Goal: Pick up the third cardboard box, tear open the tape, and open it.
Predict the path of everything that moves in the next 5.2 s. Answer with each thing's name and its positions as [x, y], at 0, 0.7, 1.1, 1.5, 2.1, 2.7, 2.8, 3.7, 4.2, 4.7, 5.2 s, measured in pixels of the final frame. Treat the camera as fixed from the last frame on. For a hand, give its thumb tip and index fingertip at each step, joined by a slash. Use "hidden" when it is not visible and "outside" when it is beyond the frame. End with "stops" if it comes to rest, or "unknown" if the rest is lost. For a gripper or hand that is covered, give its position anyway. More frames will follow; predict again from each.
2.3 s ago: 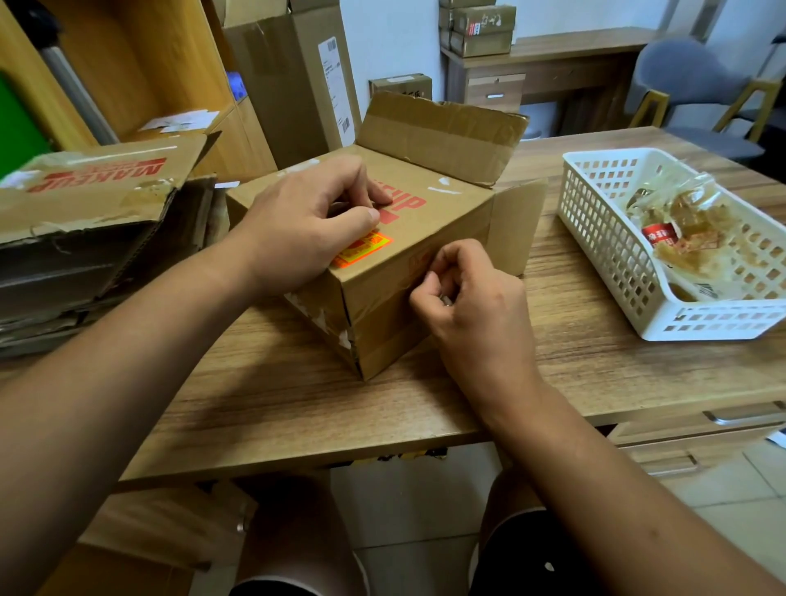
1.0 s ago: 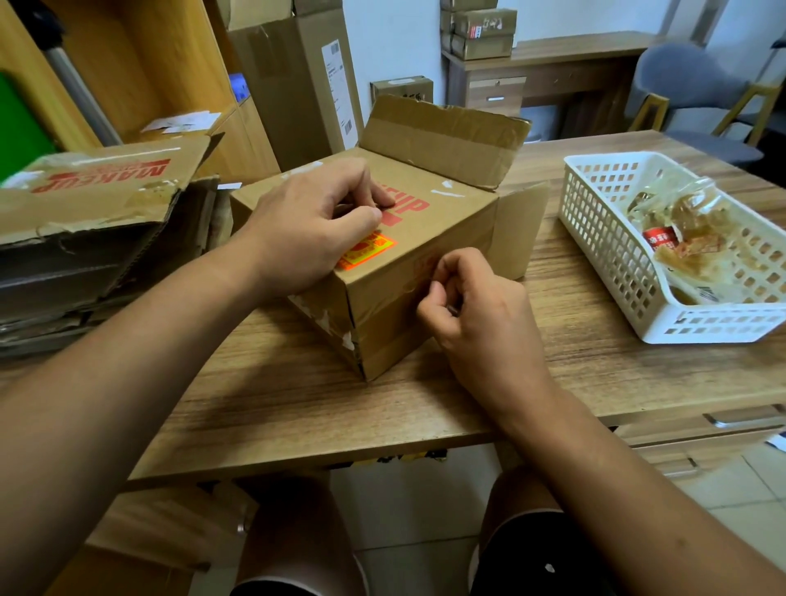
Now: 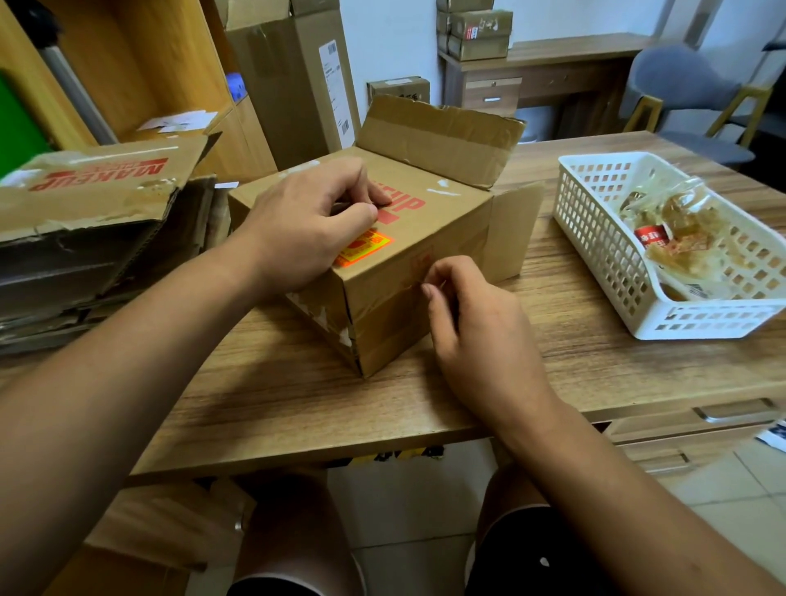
cardboard box with red print and orange sticker: [382, 236] [382, 235] [381, 236] [382, 237] [376, 235] [352, 236] [355, 235] [353, 231] stops
strip of clear packing tape: [410, 299] [419, 311] [413, 311] [400, 319] [402, 342] [481, 300] [478, 303] [430, 343] [454, 318] [451, 323] [429, 328]
left hand: [373, 204]/[366, 221] [373, 200]/[366, 218] [374, 198]/[367, 218] [370, 200]/[365, 217] [378, 188]/[369, 210] [453, 238]/[450, 192] [455, 237]/[459, 190] [474, 238]/[455, 188] [472, 237]/[450, 183] [468, 264]/[448, 183] [466, 264]/[446, 184]
right hand: [426, 286]/[426, 279] [441, 311]/[438, 315] [416, 313]/[427, 286] [405, 334]/[406, 342] [437, 347]/[423, 352] [502, 287]/[488, 298] [491, 296]/[498, 311] [399, 366]/[411, 388] [467, 325]/[506, 333] [440, 328]/[450, 374] [422, 315]/[423, 367]

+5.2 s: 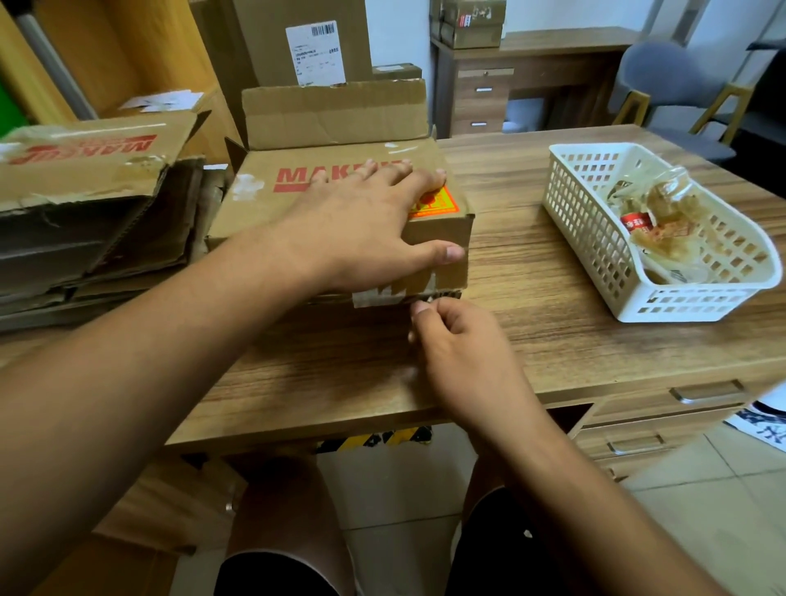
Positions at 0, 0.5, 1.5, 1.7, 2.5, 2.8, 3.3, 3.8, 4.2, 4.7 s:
cardboard box with red print and orange sticker: [344, 206] [342, 205] [344, 201] [339, 201] [371, 118] [406, 98] [353, 163] [366, 161] [368, 169] [376, 167]
strip of clear packing tape: [421, 307] [472, 292] [490, 289] [476, 284] outside outside outside [370, 77] [368, 98] [406, 157]
left hand: [458, 245]/[439, 167] [444, 252]/[472, 209] [450, 265]/[453, 261] [446, 264]/[449, 260] outside outside outside [363, 140]/[364, 99] [358, 153]/[365, 138] [381, 203]/[378, 224]
right hand: [415, 295]/[415, 345] [490, 269]/[470, 309] [476, 299]/[512, 251] [448, 309]/[479, 274] [579, 34]/outside outside outside [418, 124]/[413, 86] [430, 136]/[424, 110] [443, 133]/[451, 130]

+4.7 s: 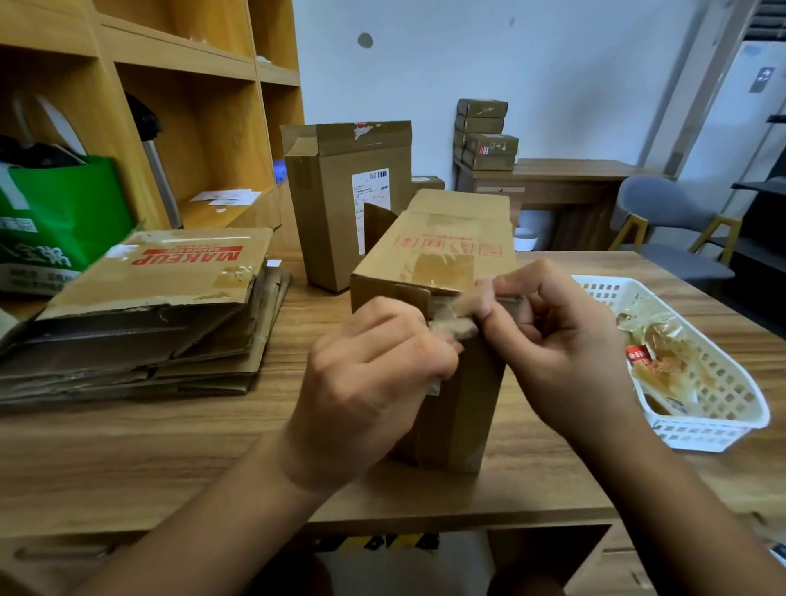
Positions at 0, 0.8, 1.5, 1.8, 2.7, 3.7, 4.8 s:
strip of clear packing tape: [458, 315] [433, 316] [448, 370] [443, 398] [440, 382] [417, 429] [405, 361]
left hand: [438, 345]/[434, 359] [400, 313]/[390, 337] [428, 364]/[440, 391] [425, 397]/[435, 423] [431, 334]/[440, 357] [420, 423]/[426, 436] [391, 357]/[417, 351]
right hand: [486, 305]/[491, 300] [474, 315]/[485, 282] [480, 299]/[490, 286] [479, 295]/[491, 284] [478, 293]/[488, 282] [468, 287]/[483, 278] [472, 283]/[486, 278]

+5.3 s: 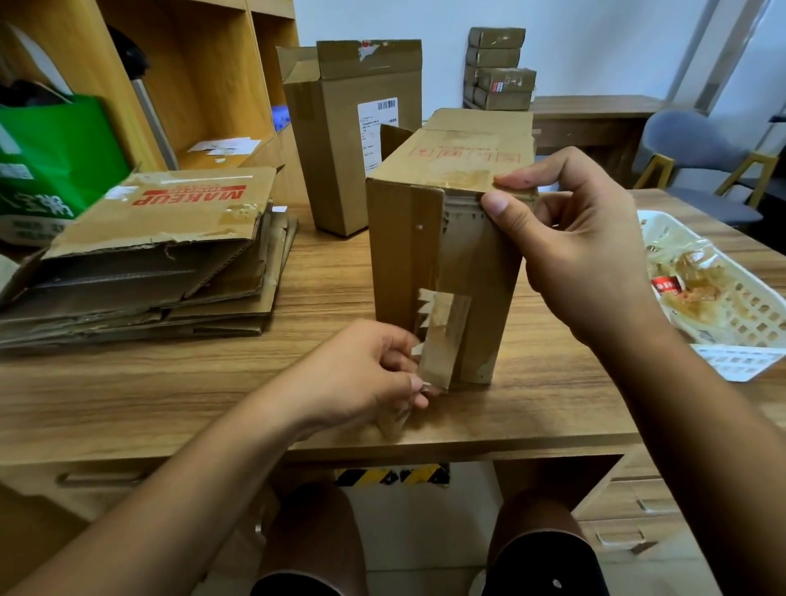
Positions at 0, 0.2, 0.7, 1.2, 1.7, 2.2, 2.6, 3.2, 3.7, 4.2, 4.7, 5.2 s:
strip of clear packing tape: [432, 350] [438, 353] [434, 350] [418, 341] [427, 327] [433, 332] [427, 356] [418, 371] [413, 359] [419, 360] [421, 381] [432, 367]
left hand: [420, 384]/[442, 369] [425, 389]/[449, 374] [428, 386]/[455, 355] [384, 380]/[402, 320] [391, 276]/[405, 309] [441, 312]/[446, 323] [435, 339]/[434, 349] [425, 363]/[415, 340] [411, 307]/[408, 323] [429, 329]/[426, 336] [428, 355]/[415, 371] [418, 386]/[436, 356]
right hand: [497, 196]/[509, 190] [495, 196]/[506, 191] [494, 192]/[506, 187] [493, 190]/[506, 185] [495, 192]/[508, 188] [488, 188]/[504, 187] [488, 187]/[501, 186] stops

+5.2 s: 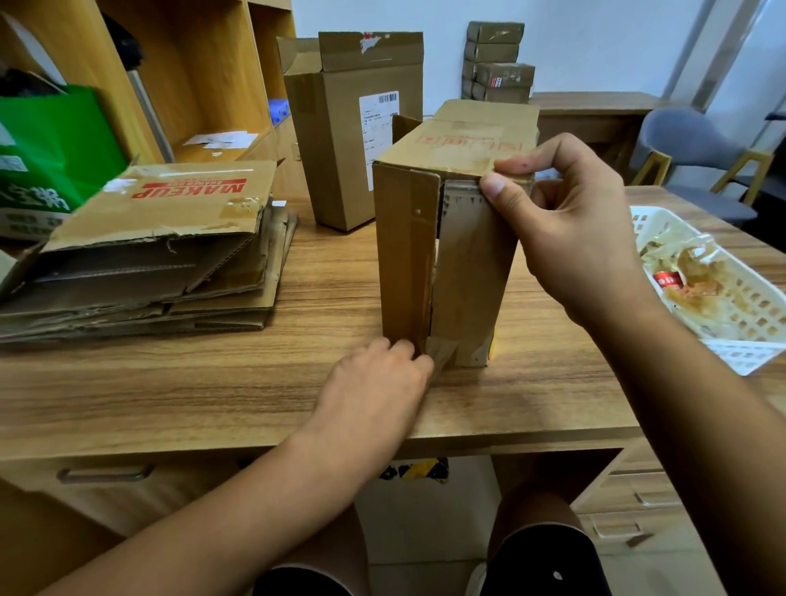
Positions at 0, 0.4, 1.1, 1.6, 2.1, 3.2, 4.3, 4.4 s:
cardboard box with red print and orange sticker: [453, 226] [457, 223] [466, 219] [447, 218] [413, 175] [429, 261] [437, 280] [435, 279]
strip of clear packing tape: [436, 361] [433, 381] [421, 375] [424, 375] [477, 310] [553, 330] [637, 402] [629, 404]
left hand: [421, 380]/[439, 350] [434, 378]/[422, 362] [504, 209]/[501, 107] [476, 141]/[477, 116] [411, 9]/outside [472, 248]/[457, 188] [457, 346]/[434, 254] [451, 359]/[446, 255]
right hand: [491, 175]/[506, 174] [499, 181]/[507, 170] [542, 251]/[544, 275] [440, 325]/[434, 346] [498, 247]/[496, 274] [518, 277]/[536, 300] [600, 331]/[619, 353] [593, 325]/[618, 347]

